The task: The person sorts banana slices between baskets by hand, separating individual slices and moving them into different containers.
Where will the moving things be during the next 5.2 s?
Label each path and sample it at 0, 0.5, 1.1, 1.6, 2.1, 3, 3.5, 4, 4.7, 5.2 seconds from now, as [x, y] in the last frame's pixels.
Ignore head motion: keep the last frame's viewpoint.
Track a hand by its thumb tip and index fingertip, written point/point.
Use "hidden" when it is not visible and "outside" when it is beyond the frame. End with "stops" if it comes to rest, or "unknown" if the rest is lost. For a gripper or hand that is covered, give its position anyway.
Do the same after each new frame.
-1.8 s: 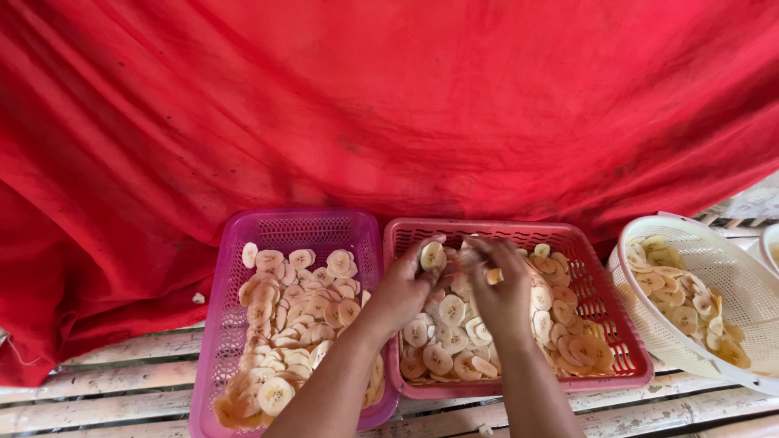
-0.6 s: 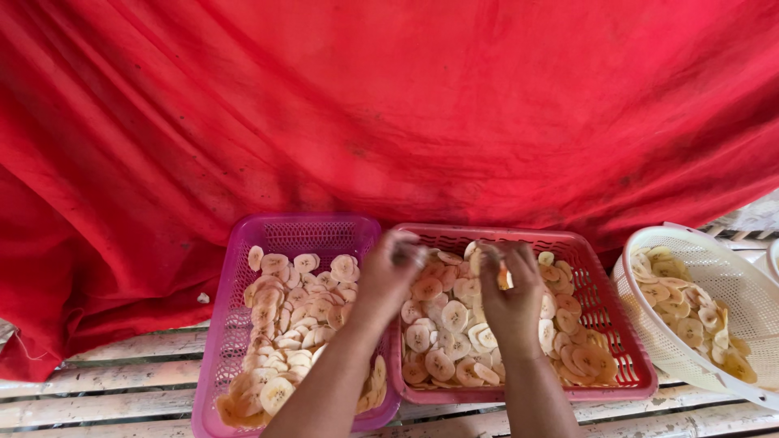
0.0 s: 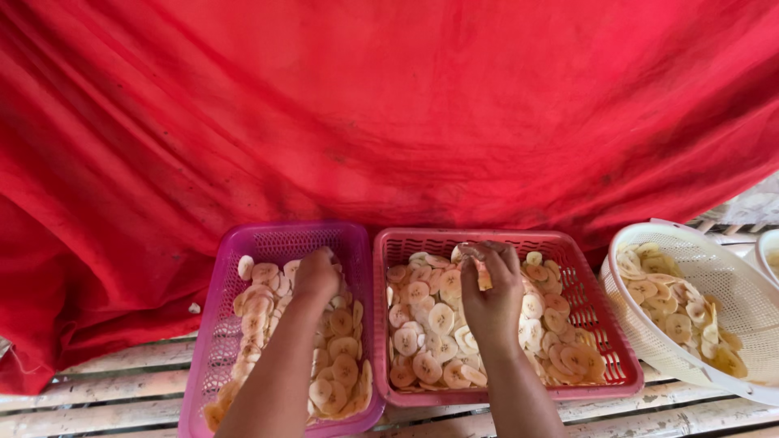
small stack of banana slices: [483, 277] hidden hidden [431, 289] [483, 272] [422, 291] [467, 277] [490, 273] stops
clump of banana slices: [335, 265] [394, 269] [400, 266] [409, 269] [415, 271] [405, 264] [412, 262] [404, 254] hidden hidden
left hand: [337, 260]/[338, 264] [379, 265]/[389, 246] [396, 274]/[392, 241] [398, 284]/[397, 243] [396, 278]/[397, 249] [401, 278]/[403, 255] [400, 271]/[403, 261] [396, 263]/[396, 260] [334, 272]/[326, 267] [328, 319]/[326, 298]
right hand: [468, 258]/[467, 243] [409, 280]/[408, 261] [406, 285]/[403, 262] [415, 281]/[413, 260] [468, 255]/[462, 241] [411, 283]/[410, 258] [451, 262]/[446, 245] [476, 263]/[473, 241] [486, 262]/[486, 240] [477, 257]/[474, 244]

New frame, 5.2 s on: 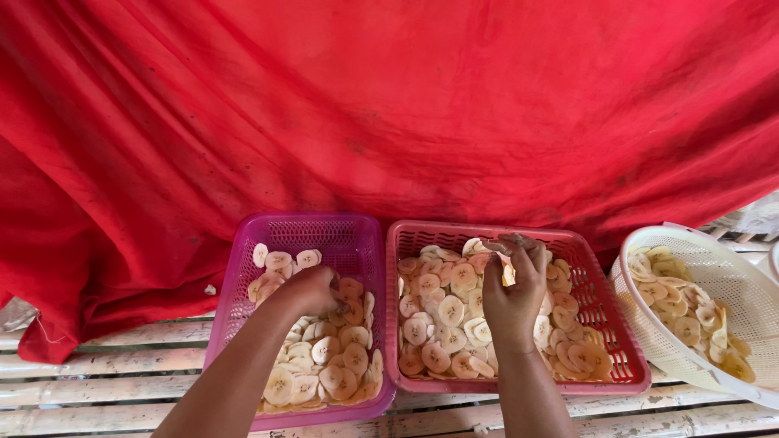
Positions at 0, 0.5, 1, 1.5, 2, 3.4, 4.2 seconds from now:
small stack of banana slices: [508, 273] [501, 272] [482, 279] [429, 290] [430, 292] [455, 277] [464, 273]
clump of banana slices: hidden [331, 280] [334, 288] [373, 280] [407, 270] [404, 263] [406, 261]
left hand: [340, 309]/[339, 288] [331, 316]/[341, 281] [328, 302]/[325, 284] [380, 264]/[384, 252] [397, 285]/[409, 247] [393, 257]/[405, 236] [396, 258]/[393, 241]
right hand: [495, 256]/[492, 242] [487, 258]/[484, 243] [467, 263]/[462, 251] [412, 292]/[409, 259] [413, 291]/[408, 261] [435, 267]/[438, 245] [445, 266]/[451, 244]

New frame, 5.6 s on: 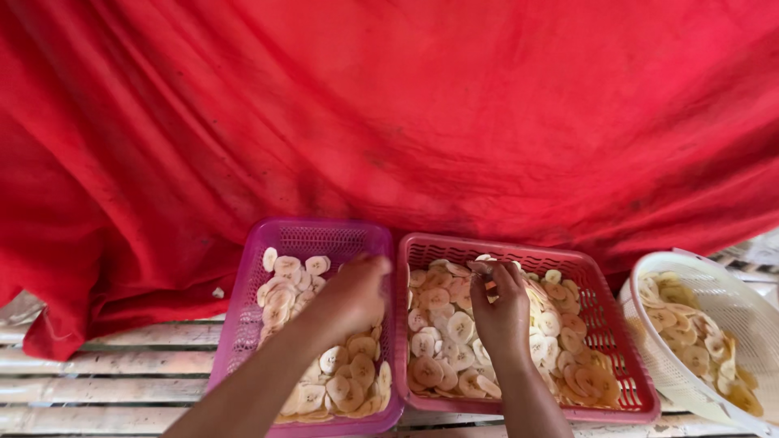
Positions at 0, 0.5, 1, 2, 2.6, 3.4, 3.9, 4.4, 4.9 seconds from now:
small stack of banana slices: [491, 290] [488, 289] [483, 288] [478, 294] [475, 293] [471, 293] [502, 282] [462, 296] [513, 282]
handful of banana slices: hidden hidden [378, 318] [366, 304] [412, 289] [408, 289] [411, 291] [420, 303] [419, 296]
left hand: [367, 305]/[380, 294] [390, 296]/[381, 295] [396, 319]/[387, 300] [376, 308]/[365, 282] [418, 289]/[414, 267] [417, 291]/[416, 268] [407, 280]/[418, 272] [414, 278]/[434, 285] [409, 273]/[428, 280]
right hand: [475, 280]/[473, 267] [472, 278]/[467, 266] [467, 281]/[463, 267] [461, 285]/[458, 272] [436, 301]/[431, 281] [446, 282]/[447, 270] [487, 266]/[489, 256] [440, 290]/[437, 262] [492, 268]/[493, 260]

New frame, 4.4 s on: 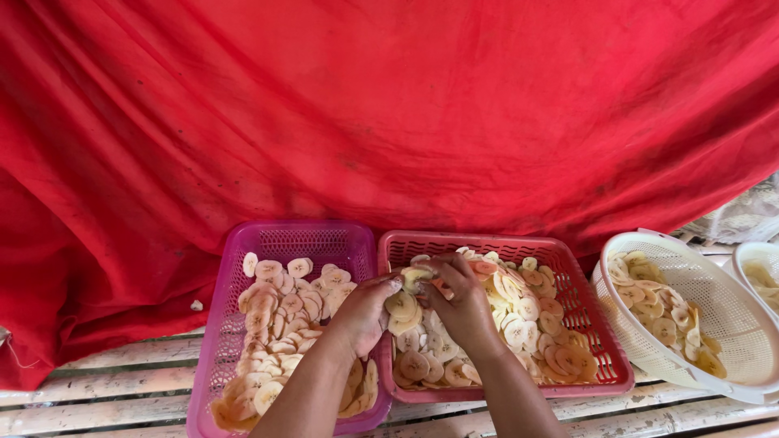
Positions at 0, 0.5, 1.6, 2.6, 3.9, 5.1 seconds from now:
small stack of banana slices: [444, 291] [492, 273] [437, 299] [433, 300] [429, 298] [436, 296]
handful of banana slices: [405, 301] [404, 294] [405, 287] [405, 294] [409, 281] [405, 278]
left hand: [398, 277]/[418, 283] [393, 272]/[412, 278] [399, 285]/[408, 261] [406, 291]/[414, 268] [391, 284]/[398, 246] [398, 286]/[403, 251]
right hand: [423, 286]/[419, 260] [472, 262]/[473, 254] [415, 294]/[408, 272] [418, 294]/[408, 268] [409, 299]/[412, 271] [417, 295]/[409, 271]

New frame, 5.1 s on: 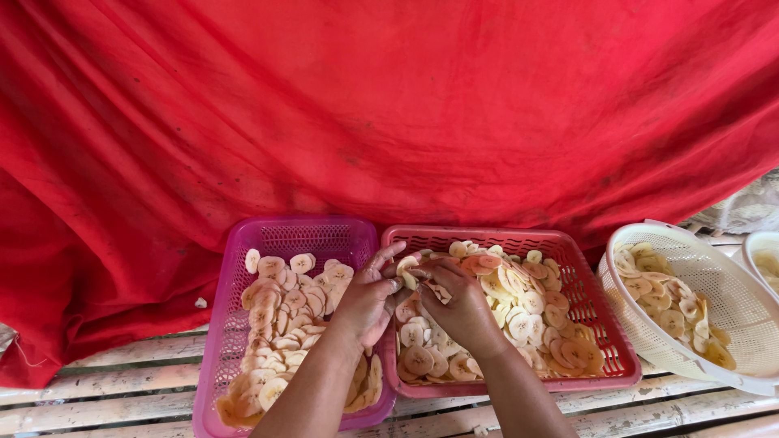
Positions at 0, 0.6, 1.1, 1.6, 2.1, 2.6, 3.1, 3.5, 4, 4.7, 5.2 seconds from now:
small stack of banana slices: [439, 292] [468, 284] [425, 303] [440, 294] [454, 287] [475, 283] [451, 289] [541, 264] [536, 266] [493, 272] hidden
handful of banana slices: [408, 274] [410, 275] [403, 271] [414, 270] [427, 270] [419, 262] [426, 268] hidden hidden hidden hidden
clump of banana slices: hidden hidden hidden hidden hidden hidden hidden hidden [331, 268] [342, 253] [408, 266]
left hand: [401, 281]/[405, 246] [399, 278]/[409, 253] [404, 278]/[404, 252] [399, 274]/[407, 245] [423, 292]/[423, 237] [410, 272]/[412, 247] [414, 274]/[415, 259] [349, 245]/[358, 235] [339, 275]/[329, 248] [348, 261]/[332, 233] [400, 264]/[416, 265]
right hand: [420, 291]/[412, 266] [452, 271]/[443, 259] [411, 306]/[406, 280] [421, 292]/[419, 267] [430, 278]/[440, 267] [455, 270]/[454, 260] [430, 287]/[424, 266] [539, 249]/[535, 234] [528, 253]/[528, 234] [479, 255]/[477, 243] [429, 285]/[420, 266]

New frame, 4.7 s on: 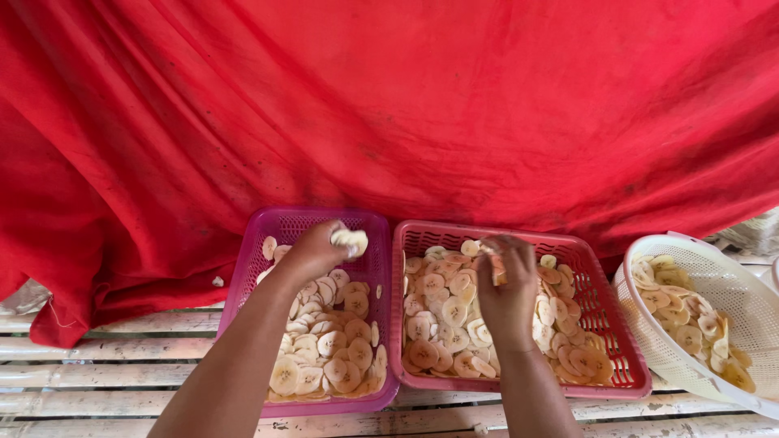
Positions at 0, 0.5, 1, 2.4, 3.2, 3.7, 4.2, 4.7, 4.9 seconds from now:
small stack of banana slices: [497, 270] hidden hidden [541, 268] [521, 265] [508, 263] [471, 275] [493, 270] [486, 272]
clump of banana slices: [351, 242] [413, 258] [413, 266] [412, 253] [421, 260] [425, 259] [429, 258] [413, 243] [423, 251]
left hand: [355, 249]/[343, 222] [406, 255]/[422, 258] [404, 259]/[425, 267] [400, 250]/[415, 245] [418, 272]/[429, 258] [418, 269]/[425, 259] [415, 259]/[426, 259] [403, 249]/[410, 247] [413, 257]/[414, 253]
right hand: [484, 253]/[483, 241] [432, 278]/[425, 258] [434, 276]/[427, 263] [530, 258]/[532, 248] [440, 273]/[433, 259] [489, 249]/[497, 237] [450, 270]/[449, 251] [471, 262]/[478, 245] [466, 264]/[469, 244]

